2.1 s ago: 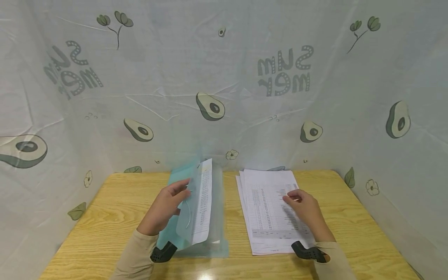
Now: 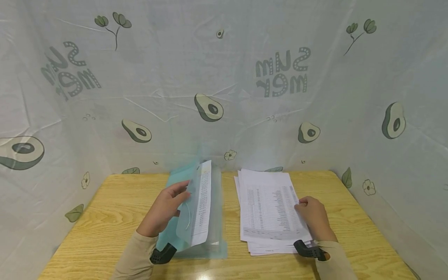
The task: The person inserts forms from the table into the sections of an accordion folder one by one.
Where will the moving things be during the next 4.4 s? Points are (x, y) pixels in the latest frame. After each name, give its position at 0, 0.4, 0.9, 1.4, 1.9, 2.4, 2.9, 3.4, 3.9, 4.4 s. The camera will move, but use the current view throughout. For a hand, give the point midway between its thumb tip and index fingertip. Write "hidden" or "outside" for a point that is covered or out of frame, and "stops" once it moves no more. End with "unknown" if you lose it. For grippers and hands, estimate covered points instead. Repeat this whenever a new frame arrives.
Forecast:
white printed form: (271, 203) (271, 203) (265, 205) (262, 203) (262, 197) (261, 190) (255, 188) (253, 192) (248, 195) (244, 193)
right hand: (303, 204) (303, 201) (294, 205) (291, 204) (291, 196) (291, 188) (285, 191) (282, 193) (277, 195) (275, 193)

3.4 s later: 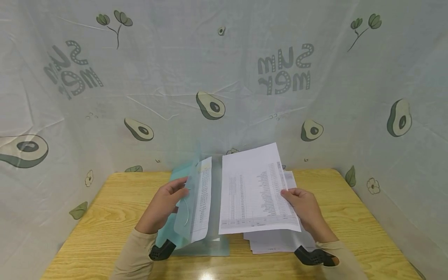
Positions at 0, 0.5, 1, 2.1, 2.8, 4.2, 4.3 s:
white printed form: (255, 191) (250, 193) (246, 192) (232, 192) (229, 193) (218, 197) (217, 197)
right hand: (285, 192) (280, 193) (277, 192) (260, 191) (253, 193) (226, 196) (226, 196)

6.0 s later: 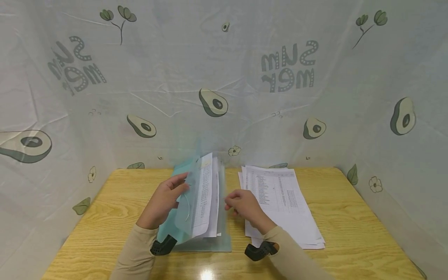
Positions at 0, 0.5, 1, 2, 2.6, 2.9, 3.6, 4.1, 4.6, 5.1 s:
white printed form: (278, 202) (278, 202) (278, 202) (278, 202) (278, 203) (277, 203) (276, 202) (272, 203) (267, 205) (270, 203)
right hand: (230, 201) (252, 202) (280, 205) (295, 206) (303, 202) (305, 203) (307, 200) (302, 201) (296, 204) (298, 199)

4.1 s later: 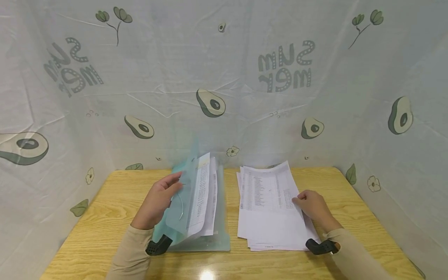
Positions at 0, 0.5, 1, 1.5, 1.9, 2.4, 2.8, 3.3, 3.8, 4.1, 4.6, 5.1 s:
white printed form: (270, 203) (265, 206) (268, 203) (268, 202) (269, 198) (269, 193) (265, 192) (258, 195) (252, 198) (246, 198) (241, 200) (238, 197)
right hand: (300, 201) (294, 204) (296, 199) (297, 200) (298, 192) (299, 190) (296, 190) (288, 194) (281, 196) (276, 195) (269, 196) (265, 192)

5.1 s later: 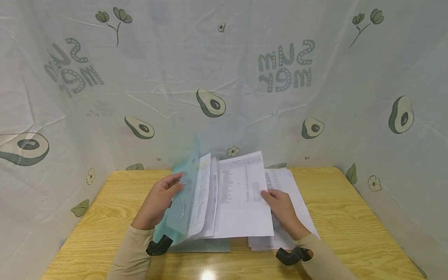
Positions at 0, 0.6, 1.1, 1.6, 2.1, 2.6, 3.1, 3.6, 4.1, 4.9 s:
white printed form: (238, 197) (228, 198) (224, 200) (224, 202) (222, 202) (219, 202) stops
right hand: (265, 192) (249, 193) (236, 195) (240, 202) (238, 206) (230, 203) (223, 200) (233, 200) (266, 195) (304, 203)

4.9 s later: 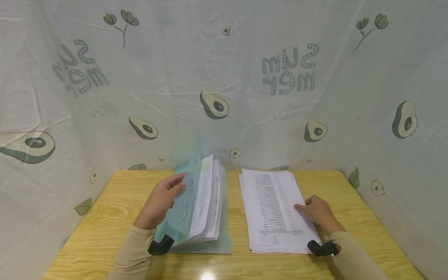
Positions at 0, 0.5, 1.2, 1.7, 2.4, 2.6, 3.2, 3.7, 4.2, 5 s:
white printed form: (277, 208) (277, 208) (277, 210) (278, 208) (281, 204) (280, 207) (272, 209) (263, 201) (259, 202) (250, 203)
right hand: (306, 206) (305, 207) (309, 208) (310, 207) (313, 196) (308, 195) (295, 201) (289, 195) (284, 196) (275, 197)

